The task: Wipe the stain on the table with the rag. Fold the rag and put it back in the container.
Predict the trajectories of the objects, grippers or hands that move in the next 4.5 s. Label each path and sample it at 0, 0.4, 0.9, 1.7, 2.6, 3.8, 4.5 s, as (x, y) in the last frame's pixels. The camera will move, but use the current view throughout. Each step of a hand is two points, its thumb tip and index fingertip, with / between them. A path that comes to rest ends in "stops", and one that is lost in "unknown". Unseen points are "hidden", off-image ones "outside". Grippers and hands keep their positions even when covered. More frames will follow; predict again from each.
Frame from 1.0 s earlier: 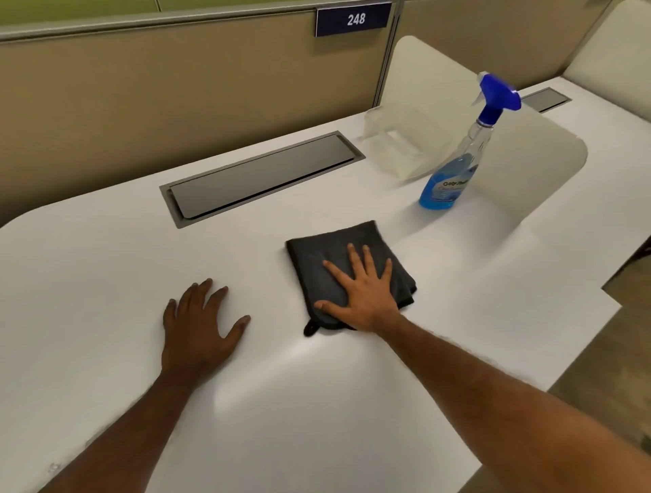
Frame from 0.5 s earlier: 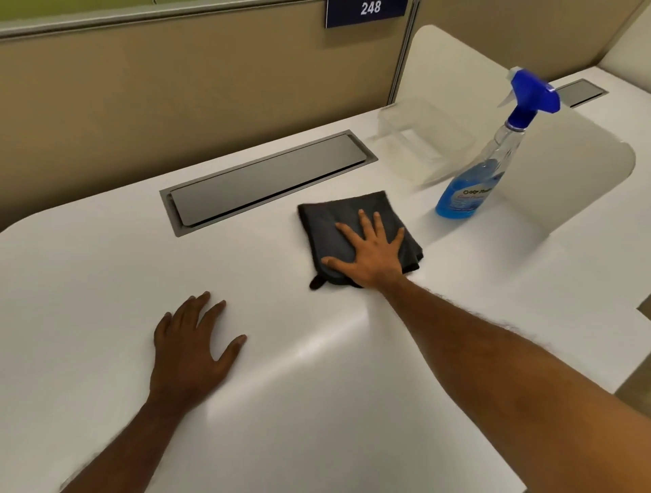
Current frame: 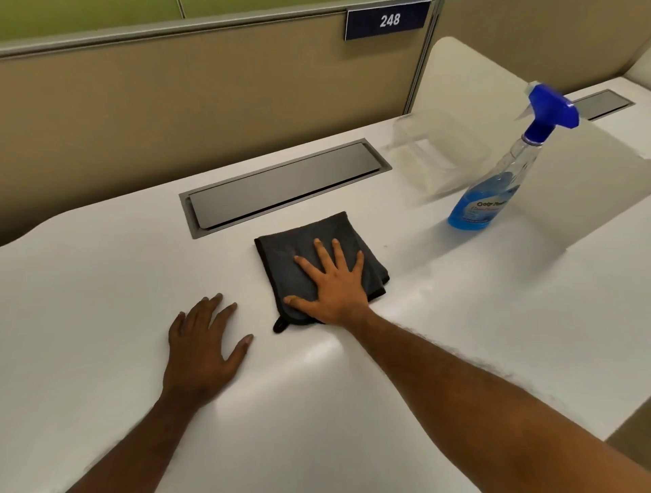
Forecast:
dark gray rag: (317, 268) (326, 310) (353, 384) (376, 375) (401, 377) (438, 287) (461, 105)
left hand: (246, 337)/(232, 308) (247, 346)/(232, 314) (260, 390)/(249, 351) (318, 362)/(295, 349) (339, 348)/(319, 318) (376, 261)/(364, 262) (397, 72)/(370, 86)
right hand: (288, 296)/(298, 254) (293, 341)/(305, 290) (317, 408)/(332, 347) (413, 343)/(430, 316) (443, 332)/(459, 310) (476, 246)/(469, 244) (518, 54)/(502, 64)

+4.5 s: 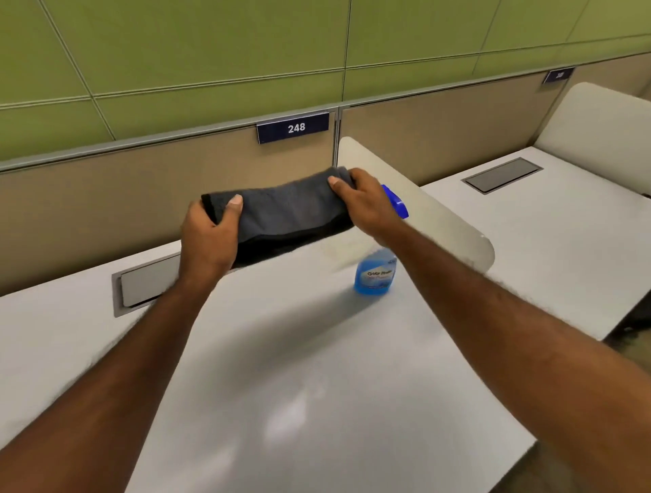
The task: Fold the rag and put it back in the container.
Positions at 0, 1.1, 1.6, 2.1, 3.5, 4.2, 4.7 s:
dark gray rag: (283, 217) (337, 221) (343, 226) stops
blue spray bottle: (381, 252) (381, 252) (381, 252) (381, 252) (381, 243) (364, 165) (342, 181)
left hand: (234, 195)/(225, 201) (319, 216)/(308, 204) (338, 215)/(322, 204) (340, 216)/(320, 206) (309, 321)/(281, 304) (305, 234)/(291, 228) (315, 213)/(311, 215)
right hand: (333, 175)/(332, 179) (367, 205)/(370, 196) (364, 221)/(365, 214) (357, 242)/(355, 234) (371, 233)/(379, 223) (352, 151)/(362, 149) (333, 171)/(338, 164)

